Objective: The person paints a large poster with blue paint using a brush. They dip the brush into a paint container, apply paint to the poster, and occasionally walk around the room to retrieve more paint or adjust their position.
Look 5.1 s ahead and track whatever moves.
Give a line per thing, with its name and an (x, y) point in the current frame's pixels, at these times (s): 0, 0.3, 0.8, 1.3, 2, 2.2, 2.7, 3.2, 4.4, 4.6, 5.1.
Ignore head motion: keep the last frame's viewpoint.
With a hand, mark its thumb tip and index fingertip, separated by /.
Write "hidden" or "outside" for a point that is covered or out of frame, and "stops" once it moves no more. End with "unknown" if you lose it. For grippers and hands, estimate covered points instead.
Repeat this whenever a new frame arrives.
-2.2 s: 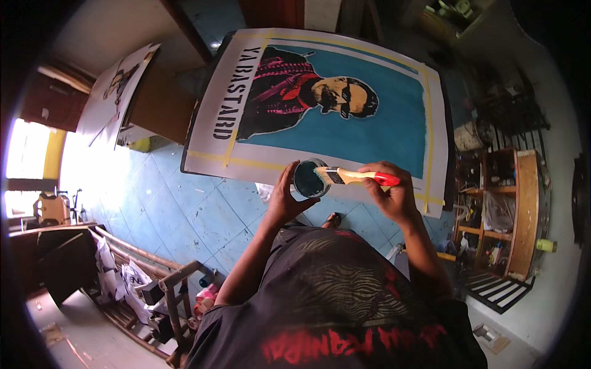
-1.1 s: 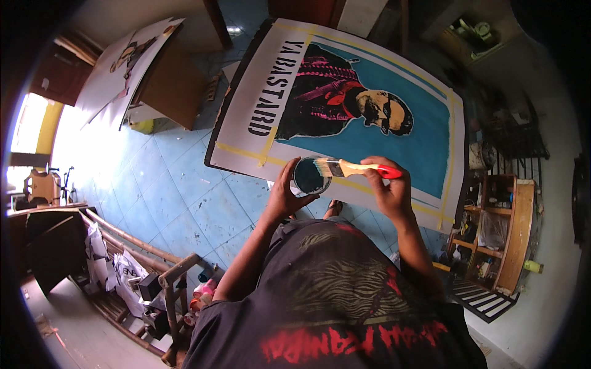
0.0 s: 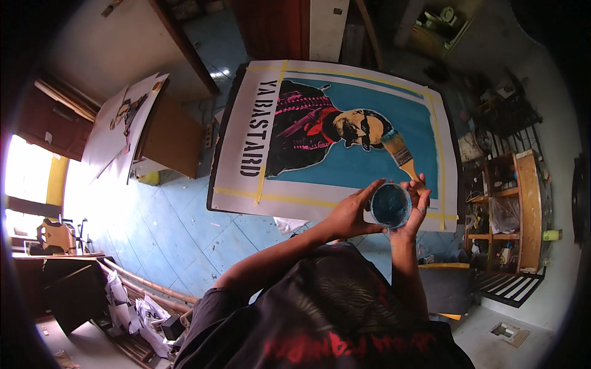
plastic cup of blue paint: (391, 205) (410, 208) (416, 202) (412, 204) (427, 215) (428, 219) (427, 214) (426, 214) (355, 205) (341, 206) (328, 208)
wooden paintbrush with red-tipped handle: (404, 161) (423, 169) (424, 164) (419, 167) (433, 179) (435, 183) (433, 178) (432, 177) (356, 166) (344, 167) (356, 170)
left hand: (382, 233)/(380, 178) (401, 232)/(400, 185) (406, 224)/(405, 180) (400, 229)/(398, 180) (276, 187)/(263, 170) (278, 183)/(266, 166) (277, 197)/(265, 178) unknown
right hand: (432, 191)/(421, 175) (445, 198)/(436, 182) (445, 194)/(435, 179) (440, 194)/(431, 181) (452, 207)/(446, 194) (453, 211)/(447, 197) (453, 207)/(445, 192) (451, 205)/(443, 191) (389, 181)/(374, 169) (376, 180)/(361, 170) (378, 186)/(369, 167)

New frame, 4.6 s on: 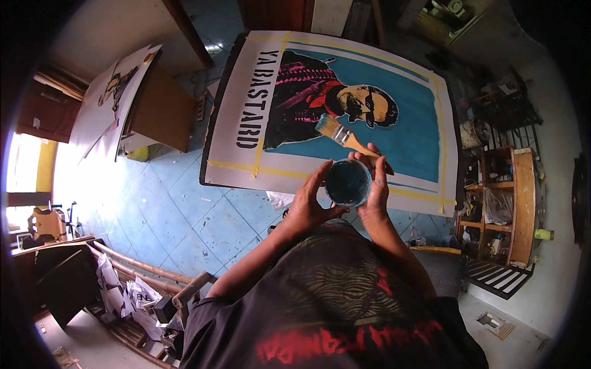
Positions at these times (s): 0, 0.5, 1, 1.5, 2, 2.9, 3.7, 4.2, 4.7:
plastic cup of blue paint: (348, 183) (335, 184) (304, 178) (301, 180) (291, 182) (249, 239) stops
wooden paintbrush with red-tipped handle: (352, 142) (367, 146) (335, 192) (327, 187) (342, 161) (276, 157) (275, 161) (277, 160) (274, 157)
left hand: (343, 210)/(329, 162) (340, 212)/(318, 163) (314, 197)/(286, 162) (310, 200)/(283, 164) (302, 199)/(273, 166) (268, 247)/(229, 240) stops
right hand: (386, 157)/(369, 146) (391, 164)/(380, 144) (339, 207)/(339, 189) (331, 195)/(330, 180) (370, 155)/(356, 155) (281, 162)/(278, 156) (282, 164)/(274, 161) (286, 162)/(279, 159) (281, 158)/(275, 156)

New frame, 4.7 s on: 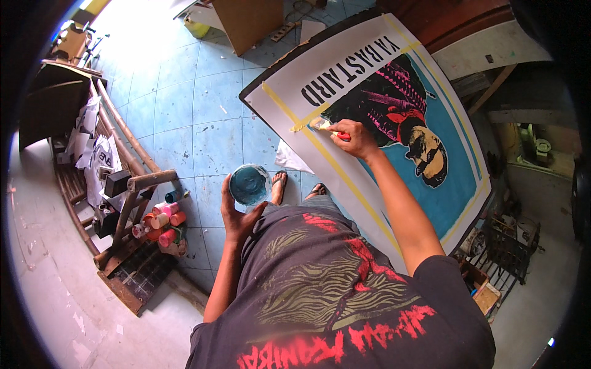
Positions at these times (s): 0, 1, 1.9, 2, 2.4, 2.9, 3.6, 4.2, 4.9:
plastic cup of blue paint: (249, 184) (249, 182) (249, 183) (249, 182) (249, 182) (250, 181) (270, 161) (259, 166) (238, 182)
wooden paintbrush with red-tipped handle: (329, 130) (326, 130) (336, 141) (333, 133) (339, 147) (332, 133) (388, 164) (368, 159) (325, 151)
left hand: (265, 203)/(229, 174) (264, 201)/(229, 172) (263, 200)/(228, 174) (264, 200)/(229, 172) (264, 200)/(229, 173) (264, 200)/(230, 172) (279, 184)/(253, 145) (265, 187)/(242, 150) (256, 198)/(219, 173)
right hand: (334, 137)/(330, 130) (331, 136)/(328, 130) (343, 148)/(339, 141) (339, 142)/(335, 136) (345, 156)/(342, 149) (336, 140)/(333, 132) (412, 171)/(400, 169) (376, 165)/(372, 160) (354, 139)/(341, 144)

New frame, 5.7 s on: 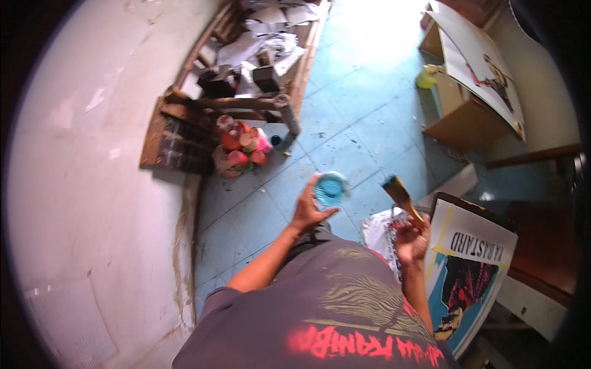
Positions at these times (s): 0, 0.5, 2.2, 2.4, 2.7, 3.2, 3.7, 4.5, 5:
plastic cup of blue paint: (330, 190) (297, 106) outside outside outside outside outside outside outside
wooden paintbrush with red-tipped handle: (404, 202) (393, 112) outside outside outside outside outside outside outside
left hand: (337, 212)/(318, 174) (307, 120)/(285, 97) outside outside outside outside outside outside outside
right hand: (426, 215)/(418, 214) (406, 119)/(396, 117) outside outside outside outside outside outside outside

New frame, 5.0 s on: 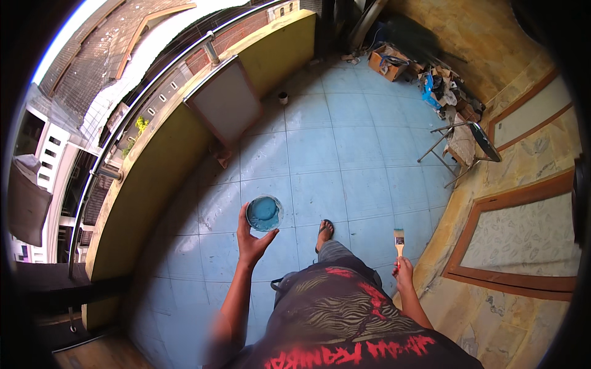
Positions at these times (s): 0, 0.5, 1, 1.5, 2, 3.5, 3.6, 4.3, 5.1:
plastic cup of blue paint: (264, 213) (258, 133) (265, 80) (265, 91) (255, 82) (256, 75) stops
wooden paintbrush with red-tipped handle: (400, 249) (336, 87) (292, 73) hidden hidden hidden hidden hidden hidden
left hand: (277, 230)/(248, 202) (272, 136)/(245, 132) (276, 78)/(254, 83) (274, 88)/(257, 96) (265, 79)/(245, 87) (265, 76)/(248, 76) stops
right hand: (400, 257)/(397, 259) (342, 87)/(345, 89) (296, 72)/(297, 72) (281, 98)/(284, 96) (284, 99)/(285, 99) (286, 104)/(288, 103) (286, 105)/(288, 104) (284, 99)/(284, 99) (282, 99)/(284, 97)

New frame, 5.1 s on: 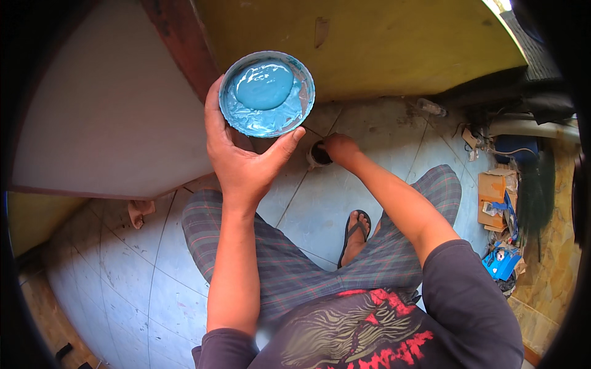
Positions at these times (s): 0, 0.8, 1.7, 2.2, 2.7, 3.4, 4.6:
plastic cup of blue paint: (267, 94) (281, 89) (259, 98) (257, 97) (261, 102) (271, 105) (271, 95)
left hand: (302, 128)/(230, 76) (307, 128)/(239, 73) (288, 129)/(228, 81) (279, 126)/(227, 82) (287, 133)/(236, 82) (288, 131)/(240, 84) (298, 125)/(242, 79)
right hand: (322, 149)/(329, 146) (331, 147)/(341, 144) (317, 157)/(317, 158) (317, 154)/(317, 153) (316, 156)/(315, 156) (315, 154)/(315, 152) (342, 148)/(342, 146)

